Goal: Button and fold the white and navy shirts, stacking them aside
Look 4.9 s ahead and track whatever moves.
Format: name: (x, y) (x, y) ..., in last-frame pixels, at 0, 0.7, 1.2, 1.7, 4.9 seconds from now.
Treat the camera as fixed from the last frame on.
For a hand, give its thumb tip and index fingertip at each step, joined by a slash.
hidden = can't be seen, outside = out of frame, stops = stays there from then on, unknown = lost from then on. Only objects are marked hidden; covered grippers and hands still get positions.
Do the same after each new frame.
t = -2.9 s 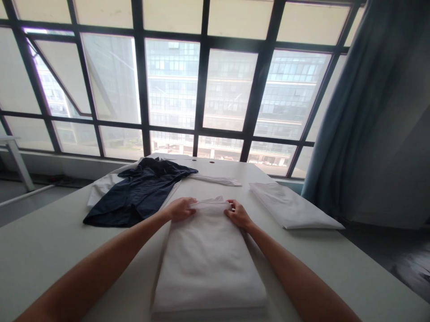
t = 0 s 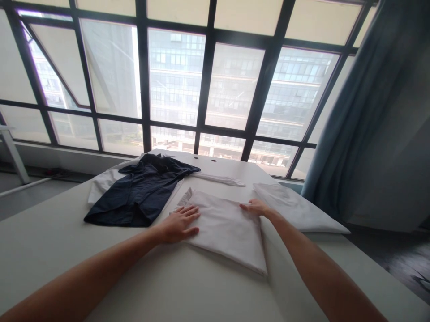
folded white shirt: (223, 226) (269, 210) (292, 201) (287, 195) (297, 206)
navy short-sleeved shirt: (140, 190) (140, 190) (140, 190) (140, 190) (212, 266)
left hand: (199, 230)/(202, 215) (192, 218)/(193, 218) (193, 219)/(193, 217) (193, 219)/(194, 217) (186, 228)/(189, 223)

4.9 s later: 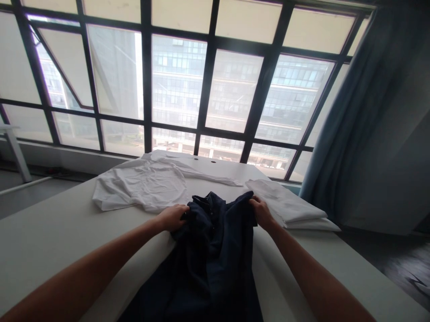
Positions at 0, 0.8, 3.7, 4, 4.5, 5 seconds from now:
navy short-sleeved shirt: (210, 259) (183, 255) (197, 256) (196, 257) stops
left hand: (186, 223)/(189, 218) (155, 186)/(152, 186) (180, 219)/(181, 216) (175, 248)/(186, 238) (149, 220)/(147, 212) (124, 189)/(122, 186)

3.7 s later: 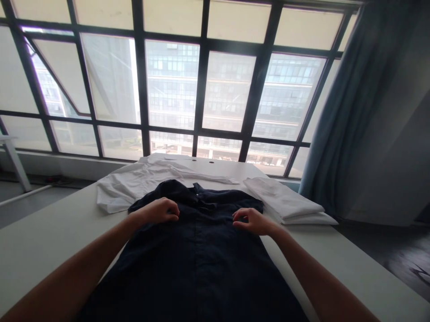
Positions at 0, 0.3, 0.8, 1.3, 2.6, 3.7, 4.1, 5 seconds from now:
navy short-sleeved shirt: (195, 255) (194, 257) (196, 258) (194, 259) (198, 240) (196, 228) (196, 230) (197, 234)
left hand: (177, 219)/(178, 216) (173, 248)/(183, 238) (147, 222)/(145, 214) (121, 193)/(119, 190) (189, 197)/(186, 194) (198, 194)/(197, 198) stops
right hand: (233, 225)/(233, 223) (235, 240)/(234, 233) (256, 214)/(253, 208) (261, 219)/(263, 219) (213, 197)/(211, 196) (198, 198)/(201, 198) (200, 199)/(203, 199) (203, 194)/(202, 195)

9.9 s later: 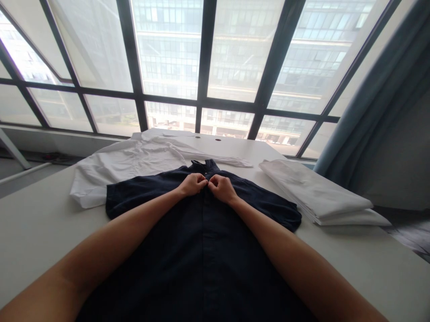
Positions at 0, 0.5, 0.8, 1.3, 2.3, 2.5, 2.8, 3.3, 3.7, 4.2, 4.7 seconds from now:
navy short-sleeved shirt: (204, 240) (204, 239) (204, 238) (204, 239) (206, 245) stops
left hand: (209, 182)/(207, 184) (206, 182)/(205, 186) (207, 180)/(207, 183) (203, 183)/(206, 182) (210, 197)/(207, 203) (211, 198)/(207, 204) (210, 197)/(206, 203) (215, 195)/(201, 206) (205, 199)/(202, 204) (206, 199)/(205, 203) (206, 196)/(205, 197)
right hand: (209, 183)/(209, 185) (209, 182)/(209, 184) (210, 181)/(209, 183) (204, 197)/(211, 198) (211, 198)/(212, 201) (210, 199)/(211, 201) (212, 198)/(209, 199) (204, 202)/(208, 201) (209, 198)/(208, 201) stops

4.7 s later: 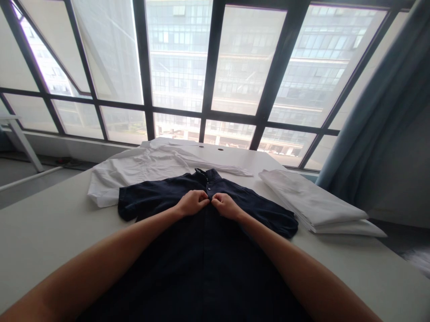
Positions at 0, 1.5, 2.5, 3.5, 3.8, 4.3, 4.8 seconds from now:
navy short-sleeved shirt: (206, 249) (206, 233) stops
left hand: (208, 201)/(207, 202) (197, 183)/(198, 171) (200, 168)/(197, 176) (199, 172)/(198, 173) (198, 170)/(197, 175) (221, 183)/(220, 181) (216, 183)/(217, 182)
right hand: (212, 201)/(212, 205) (217, 182)/(221, 184) (224, 169)/(223, 172) (228, 173)/(224, 177) (224, 176)/(224, 178) (225, 177)/(222, 173) (224, 175)/(223, 170)

